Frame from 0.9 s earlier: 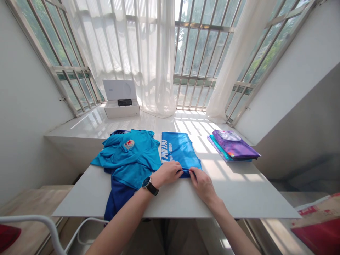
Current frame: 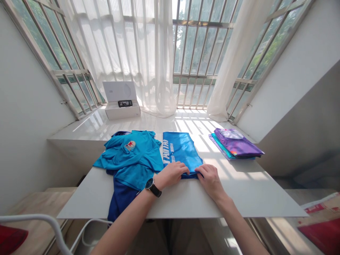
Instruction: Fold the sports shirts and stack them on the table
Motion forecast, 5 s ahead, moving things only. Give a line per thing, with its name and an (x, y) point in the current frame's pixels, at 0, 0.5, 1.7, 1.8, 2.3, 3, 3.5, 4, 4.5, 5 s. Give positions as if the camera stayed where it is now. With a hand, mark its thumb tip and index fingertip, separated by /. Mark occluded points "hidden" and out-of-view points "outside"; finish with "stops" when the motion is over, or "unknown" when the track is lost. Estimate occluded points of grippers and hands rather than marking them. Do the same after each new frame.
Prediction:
left hand: (179, 173)/(189, 174) (184, 178)/(186, 177) (189, 174)/(193, 173) (189, 174)/(194, 172) (192, 175)/(196, 172) (187, 180)/(188, 181) (180, 176)/(180, 176) (180, 167)/(182, 164) (174, 158)/(174, 161) (174, 155)/(170, 159)
right hand: (200, 173)/(195, 171) (204, 176)/(199, 176) (197, 174)/(199, 174) (197, 174)/(199, 175) (199, 172)/(199, 174) (203, 179)/(198, 177) (202, 178)/(198, 177) (189, 169)/(187, 170) (194, 157)/(194, 160) (194, 156)/(197, 160)

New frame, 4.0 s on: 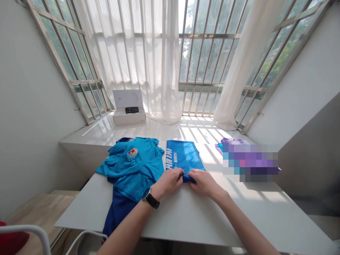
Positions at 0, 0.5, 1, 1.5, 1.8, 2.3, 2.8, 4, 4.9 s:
left hand: (182, 179)/(185, 176) (176, 168)/(176, 172) (176, 165)/(173, 169) (178, 166)/(174, 165) (174, 163)/(170, 166) (173, 162)/(169, 165) (172, 159)/(173, 158) (183, 174)/(182, 164) (187, 177)/(187, 174)
right hand: (192, 181)/(190, 183) (198, 169)/(198, 172) (198, 167)/(202, 172) (198, 166)/(203, 170) (199, 166)/(207, 171) (201, 166)/(207, 172) (203, 164)/(207, 168) (195, 174)/(200, 181) (202, 167)/(204, 167)

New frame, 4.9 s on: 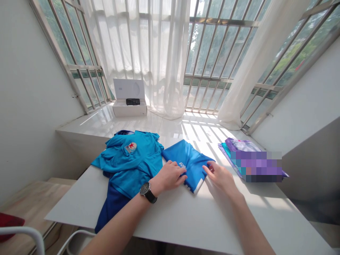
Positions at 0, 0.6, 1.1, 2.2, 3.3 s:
left hand: (187, 177)/(187, 173) (180, 172)/(178, 170) (187, 181)/(187, 168) (186, 178)/(181, 171) (187, 183)/(186, 181)
right hand: (204, 167)/(206, 167) (193, 175)/(195, 175) (198, 185)/(198, 184) (204, 178)/(203, 178) (196, 170)/(195, 169)

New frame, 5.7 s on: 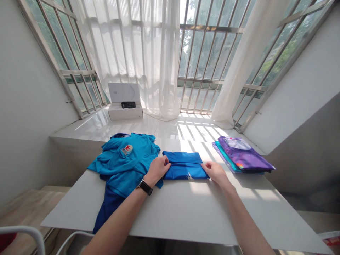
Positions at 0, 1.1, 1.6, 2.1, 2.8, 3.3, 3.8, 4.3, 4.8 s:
left hand: (170, 164)/(168, 164) (165, 180)/(161, 178) (162, 176)/(164, 176) (166, 171)/(163, 174) (171, 162)/(169, 167) (182, 174)/(182, 173) (176, 164)/(174, 166) (177, 172)/(176, 170) (181, 172)/(179, 164)
right hand: (202, 165)/(207, 171) (197, 165)/(202, 169) (197, 165)/(202, 169) (197, 164)/(201, 169) (204, 159)/(206, 166) (197, 165)/(198, 168) (187, 178)/(190, 185) (185, 177)/(187, 178) (181, 178)/(181, 175)

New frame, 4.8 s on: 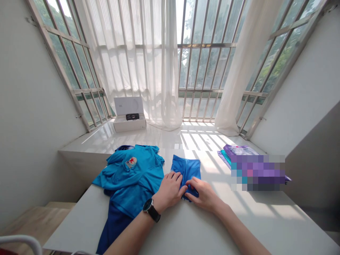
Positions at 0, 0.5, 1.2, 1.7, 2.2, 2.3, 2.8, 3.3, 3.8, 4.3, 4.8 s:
blue sports shirt with white lettering: (185, 177) (186, 177) (186, 176) (187, 178) (193, 190) stops
left hand: (186, 186)/(184, 176) (187, 189)/(184, 175) (188, 188)/(187, 177) (184, 188)/(189, 178) (189, 193)/(193, 190) (189, 192)/(190, 191) (188, 192)/(189, 190) (186, 190)/(187, 187) (186, 188)/(188, 187) (183, 185)/(182, 188) (178, 186)/(179, 189)
right hand: (187, 193)/(187, 189) (190, 188)/(199, 194) (189, 200)/(196, 197) (187, 207)/(188, 208) (198, 181)/(198, 184) (197, 181)/(195, 182) (198, 184)/(197, 185) (203, 179)/(200, 183) (202, 176)/(199, 177) (199, 179)/(198, 182) (199, 178)/(199, 182)

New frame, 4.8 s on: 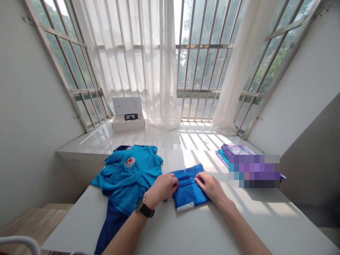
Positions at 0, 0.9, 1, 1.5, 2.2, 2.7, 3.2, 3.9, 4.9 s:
blue sports shirt with white lettering: (190, 187) (194, 186) (194, 186) (196, 186) (195, 186) (195, 185) (195, 183) (193, 181) (189, 178)
left hand: (176, 185)/(177, 188) (186, 192)/(181, 175) (186, 192)/(182, 175) (186, 191)/(179, 173) (194, 216)/(191, 187) (190, 199)/(190, 185) (186, 191)/(188, 186) (181, 191)/(187, 184) (177, 171)/(177, 176)
right hand: (197, 177)/(197, 181) (191, 181)/(191, 184) (190, 179)/(189, 182) (187, 182)/(185, 179) (196, 182)/(188, 180) (194, 182)/(188, 181) (191, 194)/(181, 184) (189, 185)/(183, 186) (201, 186)/(201, 190)

